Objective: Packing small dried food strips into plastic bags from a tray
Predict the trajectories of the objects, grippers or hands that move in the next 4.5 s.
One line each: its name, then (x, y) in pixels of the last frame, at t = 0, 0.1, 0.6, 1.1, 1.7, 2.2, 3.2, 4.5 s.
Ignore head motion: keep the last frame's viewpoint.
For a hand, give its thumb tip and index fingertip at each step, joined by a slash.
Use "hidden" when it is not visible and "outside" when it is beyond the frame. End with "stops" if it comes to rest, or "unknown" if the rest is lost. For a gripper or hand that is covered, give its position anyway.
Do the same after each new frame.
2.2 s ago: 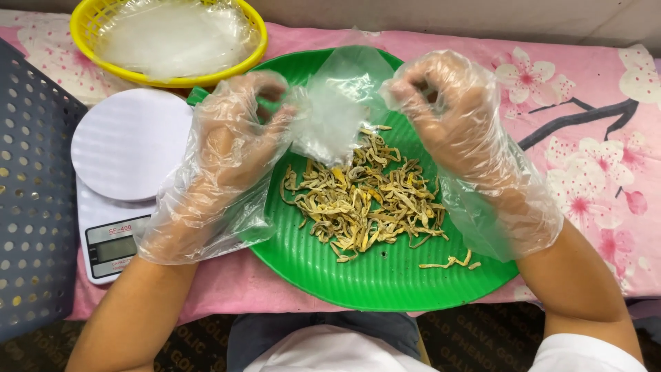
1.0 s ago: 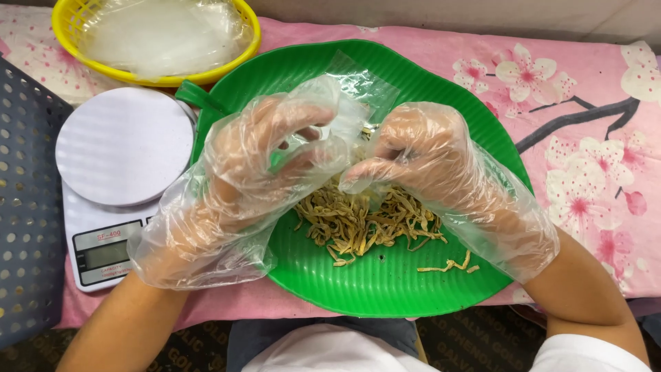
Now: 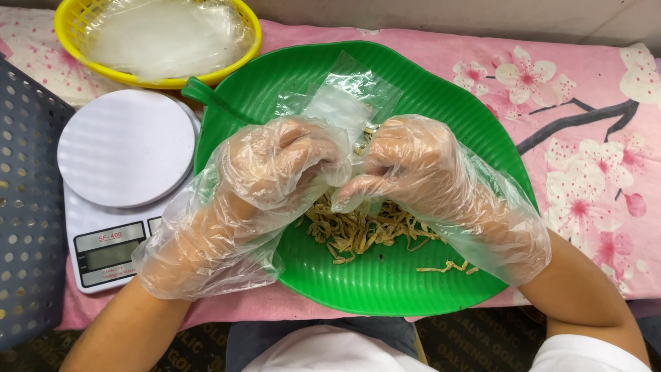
clear plastic bag: (341, 181) (339, 180) (317, 197) (308, 199) (316, 185) (321, 181) (322, 180) (328, 167)
left hand: (330, 153)/(330, 157) (327, 146)/(326, 152) (329, 149)/(318, 142) (338, 153)/(330, 148) (345, 236)/(357, 117) (347, 196)/(330, 159) (334, 198)/(330, 148) (340, 200)/(339, 139)
right hand: (336, 196)/(376, 181) (339, 198)/(369, 167) (340, 196)/(349, 190) (352, 251)/(325, 215) (337, 218)/(305, 200) (361, 187)/(312, 190) (353, 211)/(328, 191) (410, 169)/(411, 154)

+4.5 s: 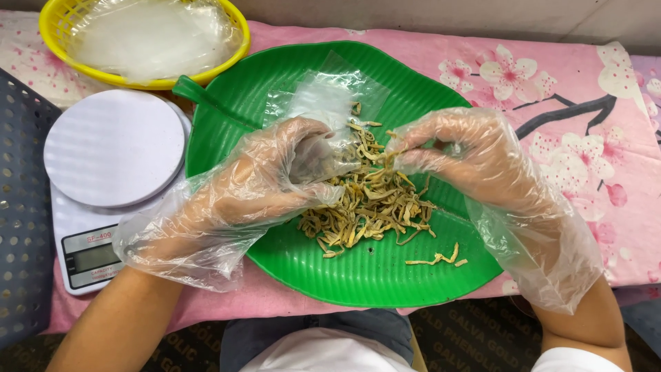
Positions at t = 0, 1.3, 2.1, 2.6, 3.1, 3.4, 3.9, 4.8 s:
pinch of dried food strips: (386, 157) (337, 135) (330, 132) (329, 134) (358, 127) (349, 155) (344, 154) (330, 142)
left hand: (331, 195)/(328, 135) (335, 199)/(336, 140) (335, 196)/(334, 156) (336, 195)/(331, 166) (335, 197)/(339, 147) (335, 195)/(343, 135) (332, 196)/(339, 146) (330, 199)/(350, 141)
right hand: (398, 163)/(399, 149) (344, 152)/(349, 129) (354, 116)/(352, 111) (348, 119)/(350, 123) (372, 98)/(384, 85) (345, 130)/(342, 95) (360, 140)/(348, 116) (348, 128)/(349, 112)

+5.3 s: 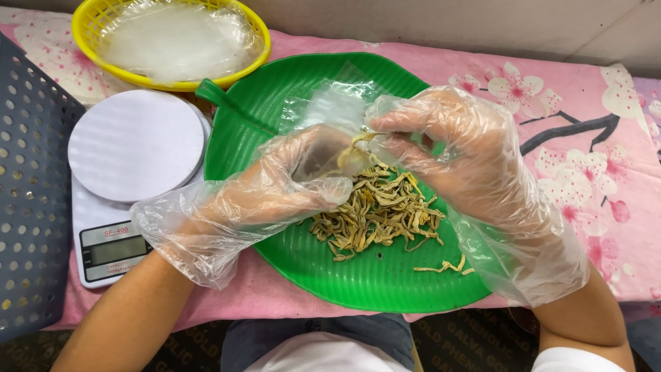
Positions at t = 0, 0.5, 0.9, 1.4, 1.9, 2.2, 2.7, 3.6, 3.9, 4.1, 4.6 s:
clear plastic bag: (326, 158) (328, 161) (327, 165) (320, 158) (309, 128) (309, 125) (301, 120) (319, 150) (330, 161) (329, 163) (329, 166)
pinch of dried food strips: (354, 151) (354, 156) (347, 155) (388, 125) (387, 137) hidden hidden hidden hidden hidden hidden
pinch of dried food strips: hidden hidden hidden hidden hidden hidden hidden (386, 111) (357, 133) (346, 137) (326, 155)
left hand: (348, 190)/(358, 158) (347, 189)/(367, 159) (350, 172)/(349, 178) (343, 163)/(340, 174) (296, 116)/(326, 138) (293, 127)/(341, 128) (299, 119)/(332, 122) (337, 158)/(348, 150) (345, 185)/(359, 161) (343, 189)/(360, 164) (344, 191)/(361, 154)
right hand: (381, 136)/(375, 123) (375, 136)/(371, 128) (367, 133)/(363, 129) (417, 88)/(428, 92) (401, 123)/(409, 116) (396, 131)/(404, 122) (401, 186)/(399, 177) (399, 126)/(401, 111) (374, 126)/(368, 117) (367, 127)/(363, 111) (355, 134)/(351, 121)

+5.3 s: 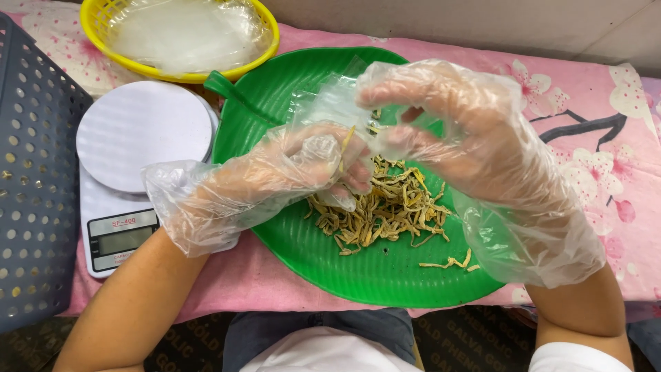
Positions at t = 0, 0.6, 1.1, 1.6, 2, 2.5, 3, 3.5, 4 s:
clear plastic bag: (336, 157) (337, 160) (357, 101) (352, 137) (352, 140) (369, 148) (377, 157) (351, 140) (362, 145)
pinch of dried food strips: (344, 147) (334, 174) (351, 119) (349, 147) (347, 147) (368, 162) (379, 173) (350, 169) (364, 168)
left hand: (332, 171)/(364, 153) (322, 179)/(364, 166) (341, 148)/(355, 132) (341, 131)/(346, 152) (334, 125)/(337, 150) (343, 147)/(336, 158) (356, 162)/(338, 171) (339, 131)/(332, 162) (345, 141)/(310, 174)
right hand: (382, 134)/(367, 99) (358, 171)/(342, 110) (379, 101)/(379, 103) (359, 132)/(357, 134) (358, 137)/(352, 128) (371, 108)/(370, 113) (380, 111)/(376, 117) (384, 129)/(380, 129) (386, 129)/(381, 118)

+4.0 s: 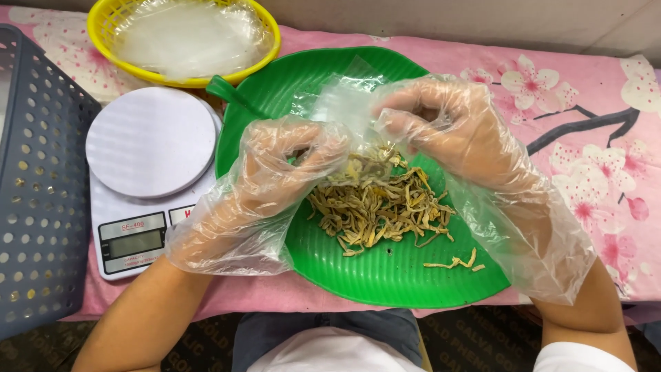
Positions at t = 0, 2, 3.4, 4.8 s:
clear plastic bag: (359, 143) (101, 72) hidden hidden
clear plastic bag: hidden hidden (348, 116) (336, 87)
left hand: (341, 138)/(308, 173) (369, 140)/(374, 136) (306, 110)/(296, 85) (288, 83)/(291, 96)
right hand: (384, 125)/(379, 115) (76, 61)/(98, 55) (374, 135)/(376, 121) (396, 105)/(397, 111)

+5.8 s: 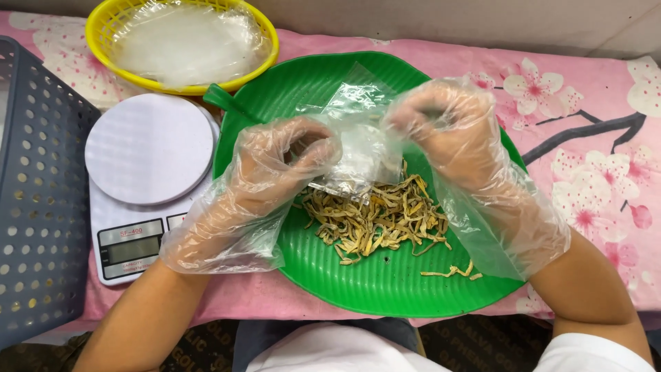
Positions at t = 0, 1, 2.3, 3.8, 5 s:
clear plastic bag: (359, 132) (363, 165) (358, 165) (356, 166) (375, 191)
left hand: (329, 144)/(330, 141) (332, 161)/(328, 153) (323, 166)/(332, 166) (321, 167)/(328, 163) (351, 186)/(350, 189)
right hand: (390, 115)/(390, 119) (364, 173)/(399, 169) (391, 214)/(381, 188) (420, 135)/(417, 120) (413, 152)/(422, 146)

